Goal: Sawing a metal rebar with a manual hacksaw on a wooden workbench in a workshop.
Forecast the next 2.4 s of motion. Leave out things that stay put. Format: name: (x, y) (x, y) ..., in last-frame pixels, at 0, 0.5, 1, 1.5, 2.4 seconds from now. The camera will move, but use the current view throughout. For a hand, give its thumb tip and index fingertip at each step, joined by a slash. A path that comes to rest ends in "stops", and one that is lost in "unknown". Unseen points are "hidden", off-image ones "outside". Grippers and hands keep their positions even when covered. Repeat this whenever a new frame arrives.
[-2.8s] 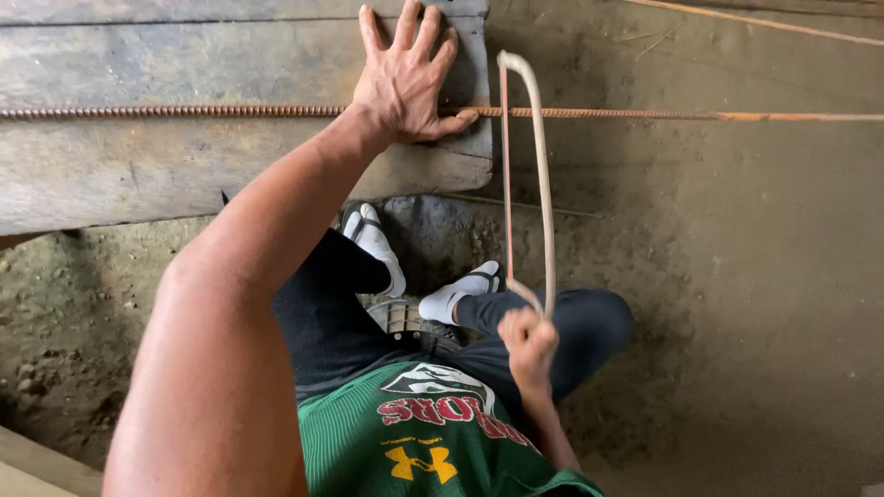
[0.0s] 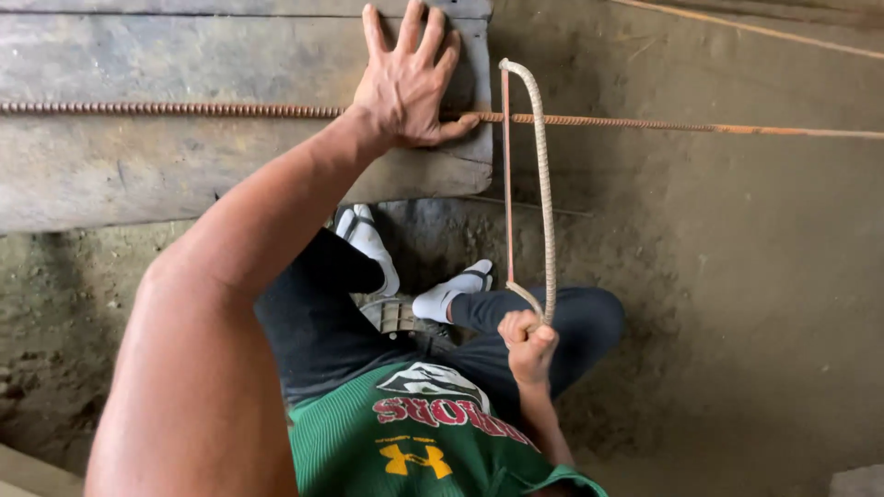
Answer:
hacksaw with bent rebar frame: (544, 196) (551, 66) (551, 68) (544, 195) (548, 81)
right hand: (547, 329)/(521, 339) (527, 208)/(514, 224) (536, 208)/(522, 236) (531, 311)/(518, 333) (523, 202)/(498, 223)

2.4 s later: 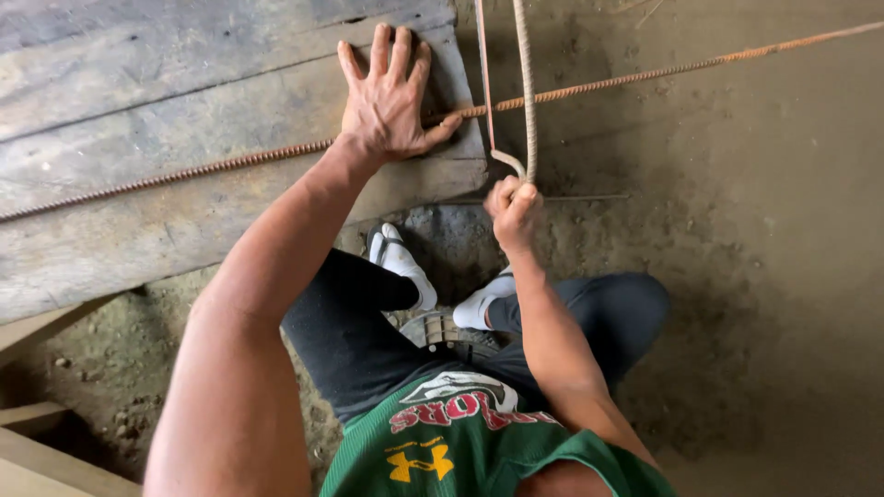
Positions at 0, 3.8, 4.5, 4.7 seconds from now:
hacksaw with bent rebar frame: (526, 69) (531, 184) (541, 191) (534, 137)
right hand: (525, 191)/(507, 217) (541, 309)/(541, 330) (530, 313)/(540, 338) (537, 261)/(529, 287)

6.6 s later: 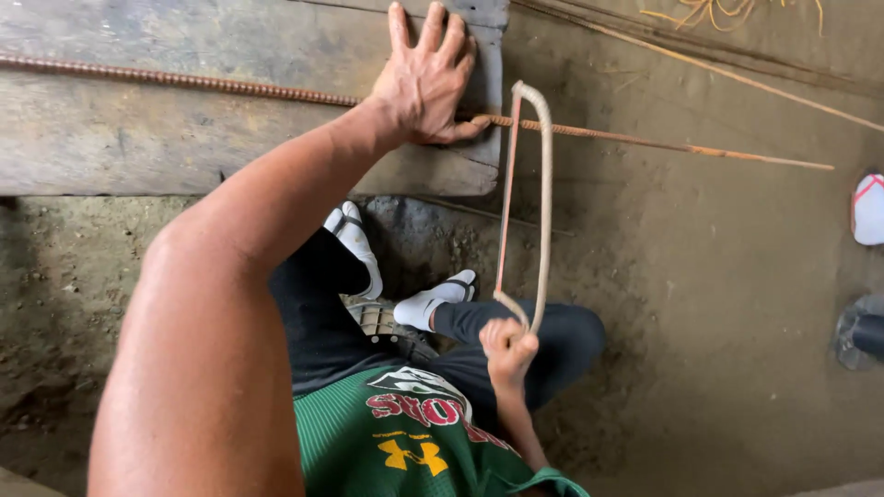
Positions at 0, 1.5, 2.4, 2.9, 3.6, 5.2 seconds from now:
hacksaw with bent rebar frame: (546, 210) (546, 93) (557, 69) (567, 71) (573, 66) (540, 78)
left hand: (487, 122)/(466, 37) (490, 123)/(473, 40) (481, 134)/(468, 48) (445, 55)/(419, 21) (442, 53)/(417, 18) (437, 42)/(419, 43)
right hand: (530, 330)/(503, 341) (526, 216)/(507, 237) (532, 180)/(505, 210) (533, 195)/(495, 210) (546, 173)/(513, 191) (516, 217)/(514, 205)

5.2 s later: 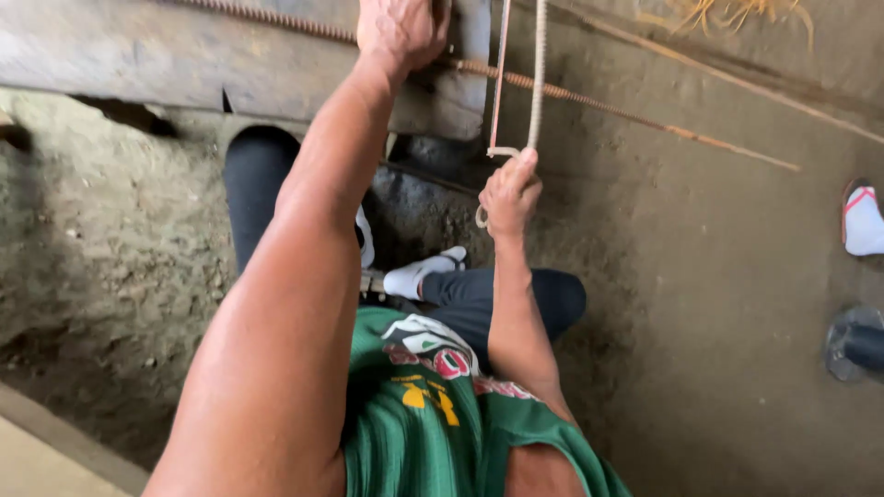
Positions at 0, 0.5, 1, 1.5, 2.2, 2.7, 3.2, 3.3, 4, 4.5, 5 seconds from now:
hacksaw with bent rebar frame: (540, 52) (548, 76) (548, 183) (550, 54) (549, 57) (553, 11) (544, 151) (556, 42) (547, 78) (526, 183) (530, 148)
right hand: (514, 187)/(513, 176) (546, 195)/(507, 200) (544, 286)/(522, 307) (555, 186)/(520, 200) (555, 193)/(509, 194) (548, 142)/(519, 173) (532, 255)/(505, 278) (537, 168)/(510, 191) (516, 196)/(503, 213) (511, 273)/(489, 285) (513, 263)/(491, 274)

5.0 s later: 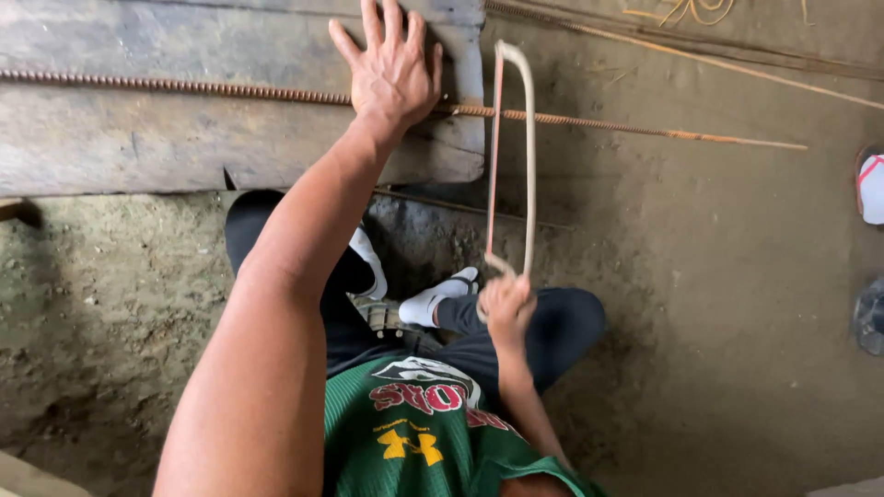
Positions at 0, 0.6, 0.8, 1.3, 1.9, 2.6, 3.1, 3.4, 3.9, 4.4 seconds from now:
hacksaw with bent rebar frame: (530, 168) (543, 97) (529, 201) (545, 41) (548, 53) (547, 57) (527, 226) (538, 81) (538, 165) (535, 177)
left hand: (436, 52)/(411, 19) (438, 54)/(411, 22) (439, 53)/(411, 21) (443, 61)/(415, 35) (435, 58)/(414, 36) (434, 62)/(417, 37) (430, 56)/(414, 30) (428, 61)/(416, 36) (422, 53)/(422, 34) (416, 52)/(419, 22)
right hand: (526, 286)/(504, 299) (529, 214)/(507, 234) (521, 303)/(503, 325) (533, 138)/(499, 178) (532, 156)/(496, 172) (536, 170)/(498, 199) (525, 325)/(508, 348) (523, 191)/(507, 212) (539, 278)/(514, 294) (531, 290)/(506, 309)

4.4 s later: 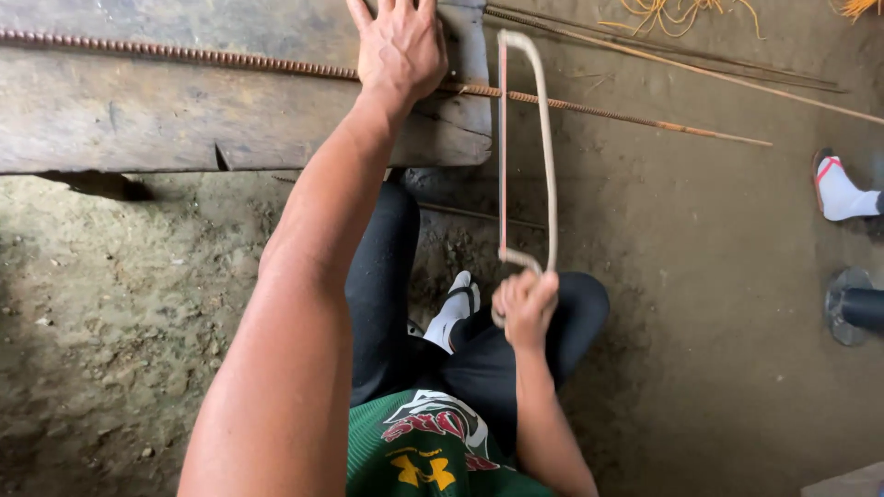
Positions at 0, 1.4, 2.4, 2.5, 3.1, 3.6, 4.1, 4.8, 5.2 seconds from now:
hacksaw with bent rebar frame: (548, 159) (547, 181) (544, 71) (544, 134) (542, 40) (554, 46) (545, 196) (545, 188) (549, 55)
left hand: (428, 30)/outside (427, 34)/(429, 3) (428, 19)/outside (428, 20)/(418, 2) (424, 40)/(420, 15) stops
right hand: (549, 276)/(523, 297) (549, 297)/(518, 317) (553, 196)/(521, 227) (556, 250)/(527, 279) (563, 151)/(530, 189) (561, 156)/(533, 189) (555, 307)/(540, 323) (550, 300)/(536, 316) (553, 168)/(522, 201)

